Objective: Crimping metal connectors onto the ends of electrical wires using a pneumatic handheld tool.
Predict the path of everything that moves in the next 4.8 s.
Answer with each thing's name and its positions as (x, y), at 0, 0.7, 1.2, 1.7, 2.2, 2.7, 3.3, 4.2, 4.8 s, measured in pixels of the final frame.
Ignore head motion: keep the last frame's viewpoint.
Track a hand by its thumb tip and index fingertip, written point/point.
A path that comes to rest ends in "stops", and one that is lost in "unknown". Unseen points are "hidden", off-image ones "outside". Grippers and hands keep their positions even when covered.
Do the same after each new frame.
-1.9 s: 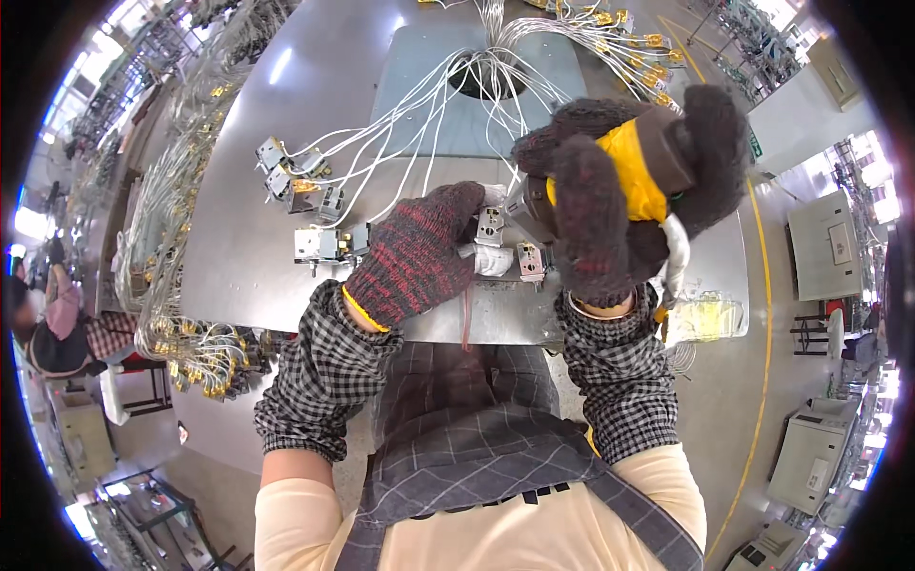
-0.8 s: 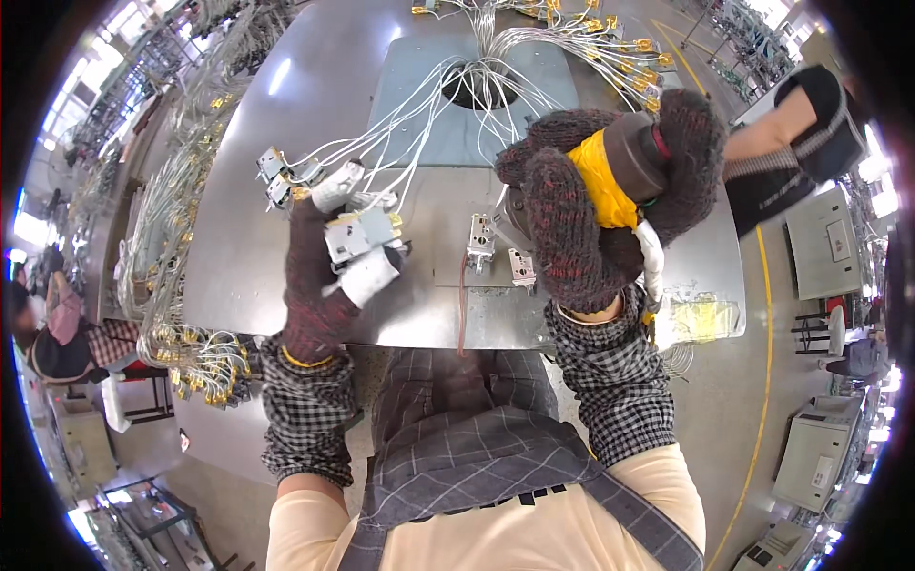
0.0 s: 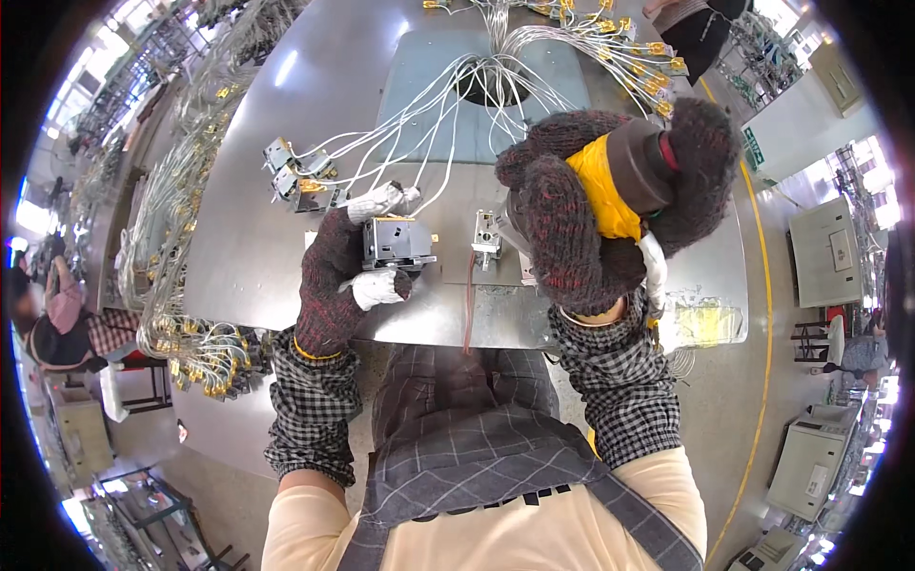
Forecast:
pneumatic tool with yellow tape: (606, 187) (508, 248) (623, 231) (638, 125) (613, 176) (611, 162) (615, 163) (658, 169) (610, 180)
metal connector block with white wire: (397, 241) (437, 267) (428, 249) (485, 223) (491, 232) (491, 232) (491, 232) (491, 232) hidden
metal connector block with white wire: hidden hidden hidden hidden hidden hidden (401, 223) (480, 227) (491, 232)
metal connector block with white wire: hidden hidden hidden hidden hidden (425, 254) (417, 278) hidden hidden
left hand: (400, 283)/(382, 193) (452, 300)/(455, 239) (432, 277)/(440, 217) (495, 263)/(485, 204) (483, 269)/(473, 210) (422, 272)/(432, 227) (368, 219)/(377, 176) (500, 268)/(485, 198) (482, 264)/(469, 201)
right hand: (654, 164)/(672, 87) (511, 271)/(487, 199) (605, 230)/(625, 171) (598, 102)/(658, 52) (597, 145)/(649, 70) (542, 148)/(677, 78) (550, 140)/(675, 79) (678, 154)/(734, 104) (637, 156)/(735, 95)

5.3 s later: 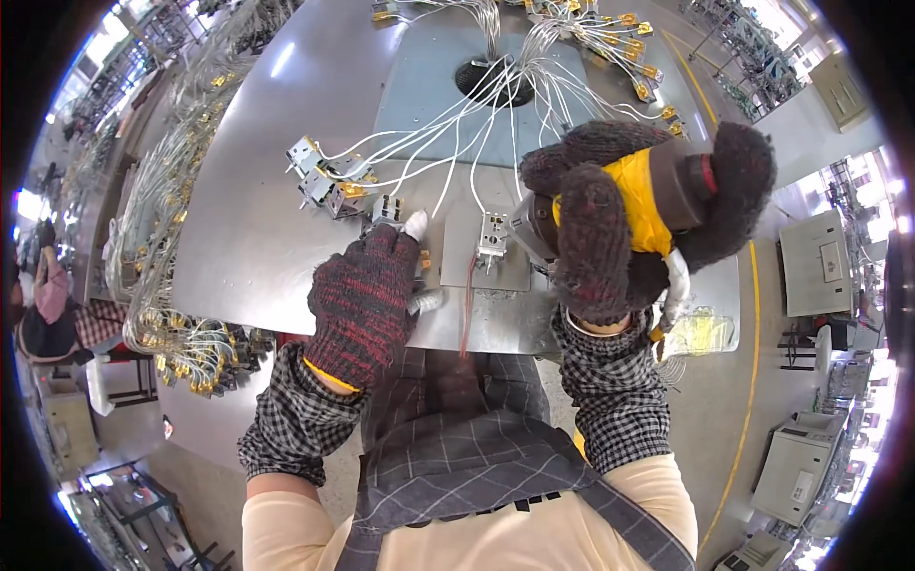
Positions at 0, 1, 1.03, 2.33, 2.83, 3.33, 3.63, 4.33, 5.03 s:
pneumatic tool with yellow tape: (638, 201) (595, 179) (604, 178) (640, 177) (640, 177) (649, 178) (683, 181) (667, 180) (644, 186)
metal connector block with white wire: (417, 264) (413, 247) (424, 252) (495, 233) (495, 233) (495, 233) (495, 233) (495, 233) hidden
metal connector block with white wire: hidden hidden hidden (430, 248) (450, 246) (371, 156) (525, 246) (502, 225) (509, 233)
left hand: (435, 300)/(418, 225) (404, 270)/(382, 202) (426, 281)/(398, 206) (435, 259)/(440, 189) (449, 274)/(436, 197) (308, 165)/(346, 139) (483, 260)/(512, 212) (487, 262)/(482, 202) (388, 231)/(386, 180)
right hand: (636, 193)/(730, 145) (530, 160)/(609, 108) (541, 159)/(619, 106) (579, 151)/(723, 103) (581, 175)/(720, 133) (623, 133)/(746, 92) (688, 149)/(769, 107) (719, 184)/(767, 128) (604, 169)/(704, 103)

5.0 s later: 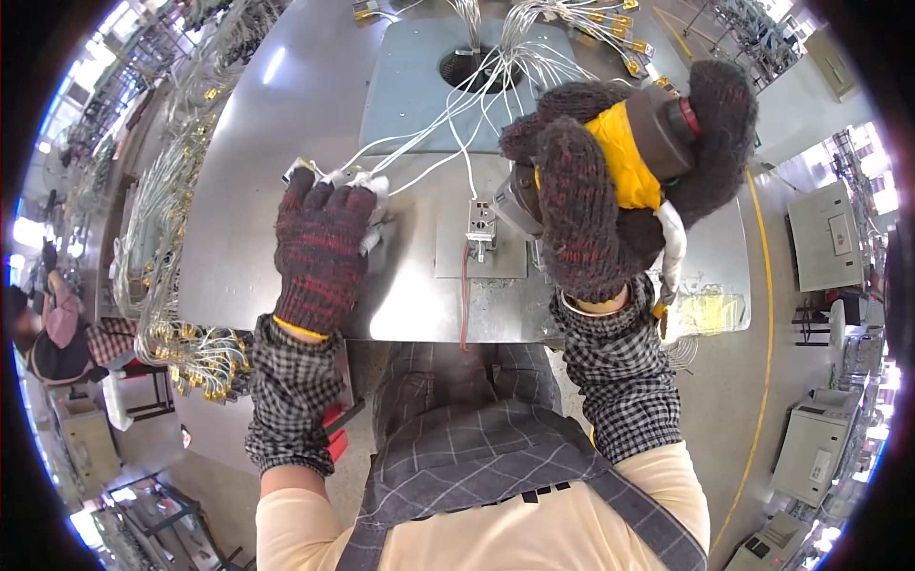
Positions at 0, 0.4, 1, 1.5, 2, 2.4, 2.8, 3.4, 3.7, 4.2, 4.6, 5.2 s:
pneumatic tool with yellow tape: (623, 157) (646, 149) (653, 155) (611, 158) (620, 157) (690, 167) (656, 154) (618, 154) (626, 156) (666, 153) (654, 153) (632, 168)
metal connector block with white wire: (482, 220) (485, 231) (546, 249) hidden hidden hidden hidden hidden hidden hidden hidden hidden
metal connector block with white wire: hidden (435, 236) (485, 220) (483, 219) (483, 219) (541, 236) (519, 246) (519, 246) (519, 246) hidden hidden hidden
metal connector block with white wire: (326, 208) (326, 208) (326, 208) (344, 213) (367, 219) (494, 233) (472, 219) (480, 221) (480, 221) (510, 249) (517, 253) hidden
metal connector block with white wire: (299, 174) (299, 174) (299, 174) (299, 174) (299, 174) (299, 174) (299, 174) (347, 226) (355, 218) (453, 216) (478, 216) (489, 218)
left hand: (379, 228)/(373, 177) (475, 293)/(447, 195) (511, 265)/(477, 190) (403, 276)/(400, 196) (374, 253)/(364, 160) (495, 265)/(484, 188) (494, 261)/(475, 185) (341, 254)/(350, 193) (366, 235)/(385, 166) (472, 251)/(461, 184) (502, 258)/(486, 182) (507, 273)/(487, 191)
right hand: (577, 143)/(681, 62) (590, 124)/(699, 64) (606, 133)/(704, 73) (566, 125)/(684, 48) (596, 120)/(727, 54) (705, 142)/(793, 98) (695, 149)/(745, 84) (630, 130)/(691, 59) (641, 128)/(695, 61) (702, 133)/(748, 85) (715, 140)/(736, 63) (612, 131)/(720, 73)

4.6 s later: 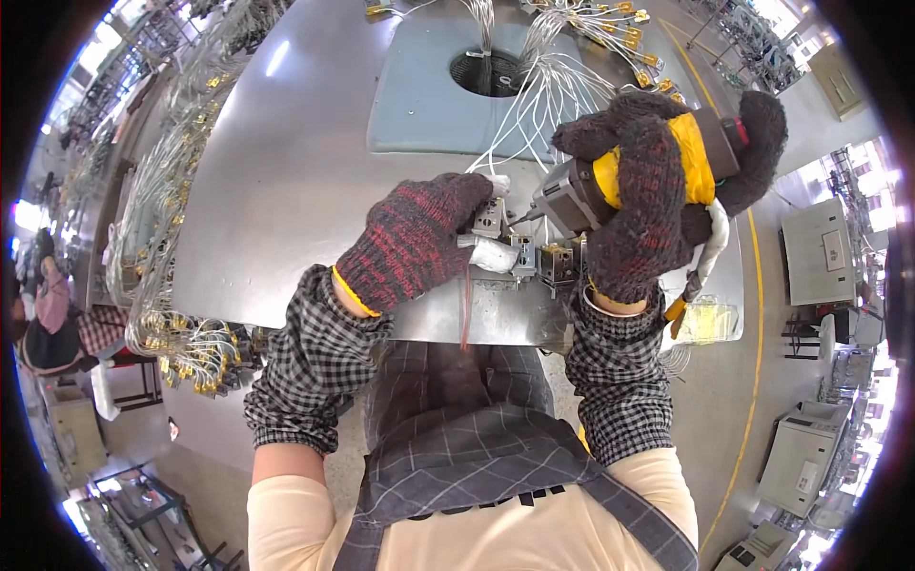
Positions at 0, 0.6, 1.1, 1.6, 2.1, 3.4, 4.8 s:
pneumatic tool with yellow tape: (665, 166) (646, 180) (639, 176) (683, 166) (683, 171) (646, 144) (789, 282)
metal connector block with white wire: (489, 218) (498, 221) (492, 226) (513, 224) (543, 258) hidden hidden
metal connector block with white wire: hidden hidden (439, 205) (468, 209) (492, 220) (492, 230) hidden
bundle of white wires with connectors: (550, 93) (550, 93) (550, 93) (550, 93) (550, 93) (550, 93) (575, 162)
left hand: (507, 261)/(494, 185) (510, 276)/(494, 194) (411, 186)/(432, 157) (481, 241)/(476, 167) (502, 261)/(499, 190) (507, 279)/(496, 200) (709, 78)/(724, 100)
right hand: (726, 157)/(748, 83) (630, 143)/(734, 93) (591, 146)/(719, 92) (705, 158)/(772, 118) (697, 152)/(761, 124) (623, 118)/(713, 77) (820, 288)/(820, 273)

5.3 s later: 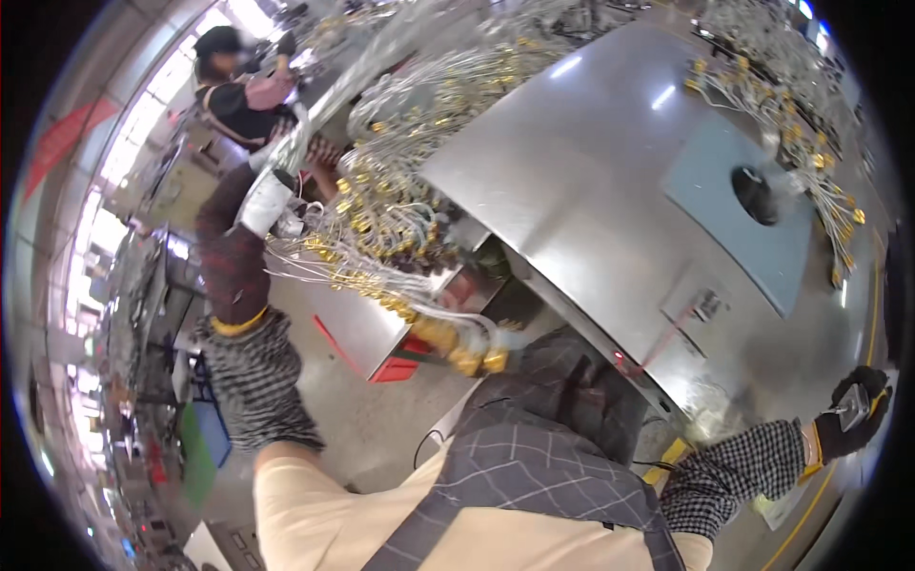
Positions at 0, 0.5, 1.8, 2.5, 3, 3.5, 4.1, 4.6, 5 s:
pneumatic tool with yellow tape: (863, 400) (843, 338) (807, 321) (801, 320) (796, 303) (830, 301) (827, 319) (822, 303) (826, 294)
bundle of white wires with connectors: (336, 236) (382, 230) hidden hidden hidden hidden hidden hidden hidden
bundle of white wires with connectors: (743, 97) (743, 97) (700, 112) (691, 180) (699, 158) (699, 158) (699, 158) (699, 158) (649, 129)
metal connector block with white wire: hidden hidden hidden hidden hidden (683, 268) (724, 279) stops
left hand: (274, 190)/(271, 154) (335, 194)/(314, 190) (690, 124)/(694, 122) (761, 174)/(736, 162) (624, 286)/(641, 278) (661, 293)/(681, 259) (705, 325)/(715, 264) (703, 318)/(707, 265) (734, 165)/(714, 144)

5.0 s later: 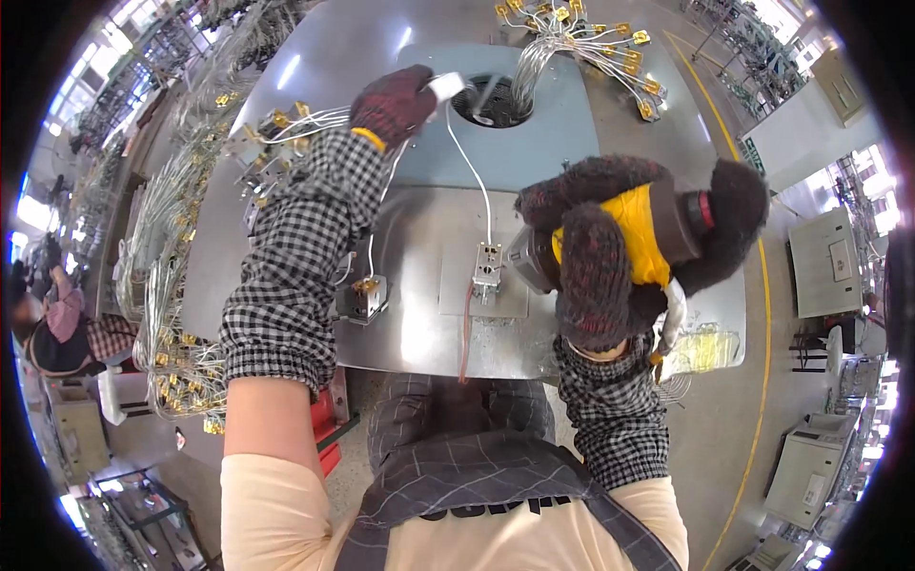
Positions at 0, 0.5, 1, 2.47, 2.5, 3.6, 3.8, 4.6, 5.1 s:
pneumatic tool with yellow tape: (635, 236) (627, 237) (630, 209) (624, 230) (623, 229) (654, 224) (653, 225) (615, 239) (694, 229)
bundle of white wires with connectors: (329, 128) (357, 121) (382, 136) stops
metal connector block with white wire: (367, 297) (367, 297) (419, 299) (485, 258) (485, 258) (485, 258) (485, 258) hidden hidden
metal connector block with white wire: hidden hidden hidden (427, 297) (429, 295) (486, 259) stops
metal connector block with white wire: hidden hidden hidden hidden hidden hidden hidden (420, 276) (507, 261)
left hand: (453, 87)/(425, 77) (489, 61)/(465, 54) (445, 309)/(436, 245) (430, 324)/(416, 261) (429, 320)/(421, 263) (503, 297)/(491, 231) (501, 296)/(486, 237) (443, 295)/(439, 235) (516, 301)/(508, 230)
right hand: (618, 212)/(745, 128) (614, 198)/(746, 106) (629, 187)/(736, 121) (633, 220)/(758, 158) (636, 222)/(760, 159) (709, 255)/(759, 144) (683, 209)/(746, 153) (640, 251)/(733, 156) (724, 223)/(774, 157)

